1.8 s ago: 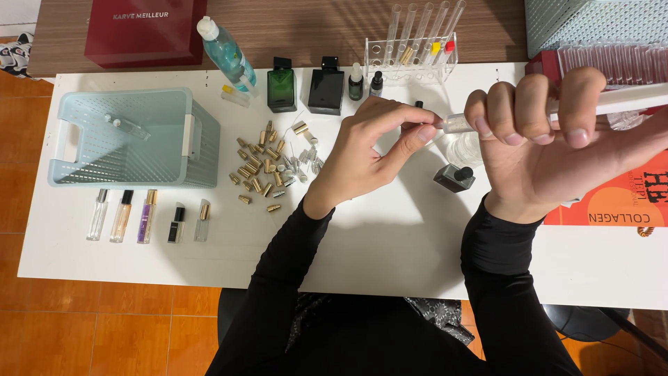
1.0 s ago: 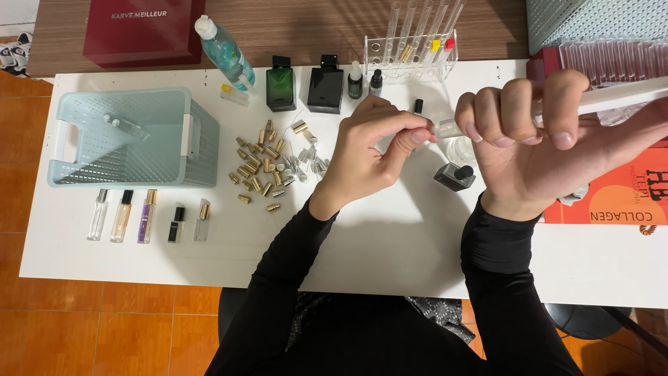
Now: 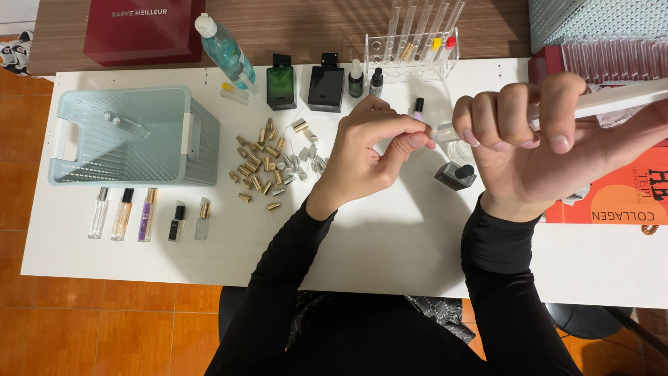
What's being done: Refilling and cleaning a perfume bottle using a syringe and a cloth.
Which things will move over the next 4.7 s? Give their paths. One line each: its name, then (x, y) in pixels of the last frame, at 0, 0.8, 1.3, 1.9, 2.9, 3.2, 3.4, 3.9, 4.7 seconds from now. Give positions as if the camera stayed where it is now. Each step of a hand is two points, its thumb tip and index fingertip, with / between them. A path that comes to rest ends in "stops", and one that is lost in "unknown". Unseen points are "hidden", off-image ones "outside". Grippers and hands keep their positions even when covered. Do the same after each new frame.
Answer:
clear syringe with white plunger: (551, 111) (553, 131) (555, 142) (427, 153) (432, 149) (428, 158) (428, 141) (437, 139) (535, 118)
clear tube with blue connector: hidden hidden hidden (380, 159) (393, 120) (386, 107) (388, 108) (392, 111) (422, 166)
left hand: (426, 137)/(424, 137) (426, 147)/(428, 147) (425, 152)/(425, 161) (315, 76)/(332, 84) (387, 118)/(392, 103) (380, 103)/(386, 67) (377, 102)/(386, 87) (384, 103)/(391, 98) (412, 157)/(420, 151)
right hand: outside/(555, 141) outside/(560, 157) outside/(572, 167) (402, 169)/(413, 136) (419, 162)/(410, 133) (422, 169)/(412, 147) (407, 162)/(403, 130) (404, 143)/(407, 122) (516, 113)/(510, 117)

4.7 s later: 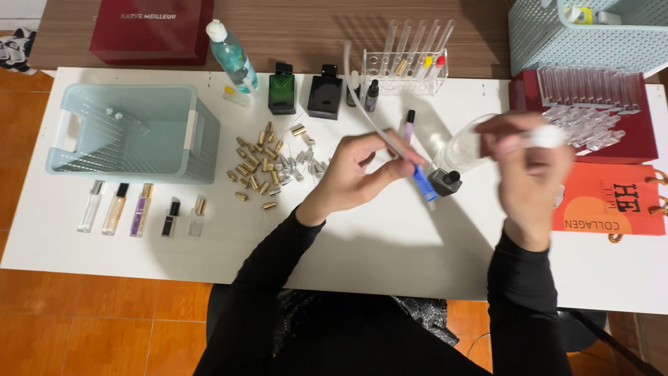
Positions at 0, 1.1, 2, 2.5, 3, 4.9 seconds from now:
clear syringe with white plunger: (519, 139) (616, 107) (594, 103) (594, 105) (593, 114) hidden
clear tube with blue connector: (420, 178) (388, 179) (389, 190) (394, 189) (393, 192) (375, 202)
left hand: (411, 169)/(418, 163) (384, 172)/(393, 158) (388, 184)/(399, 176) (393, 183)/(402, 164) (394, 189)/(401, 171) (380, 204)/(379, 180)
right hand: (503, 133)/(497, 137) outside/(609, 150) outside/(605, 140) outside/(601, 144) outside/(651, 135) unknown

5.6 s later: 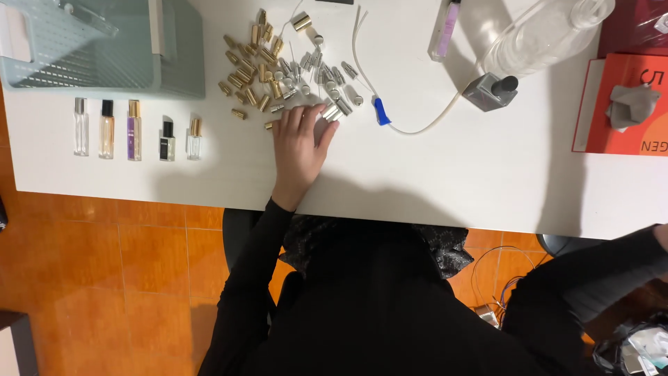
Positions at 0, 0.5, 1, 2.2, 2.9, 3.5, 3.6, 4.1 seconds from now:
clear syringe with white plunger: hidden hidden (639, 144) outside outside outside outside outside
small clear glass perfume bottle: hidden outside (595, 111) outside outside outside outside (427, 6)
left hand: (335, 127)/(322, 109) (328, 117)/(317, 93) (343, 115)/(326, 87) (419, 11)/outside (424, 27)/outside (431, 29)/outside (433, 28)/outside (435, 40)/outside

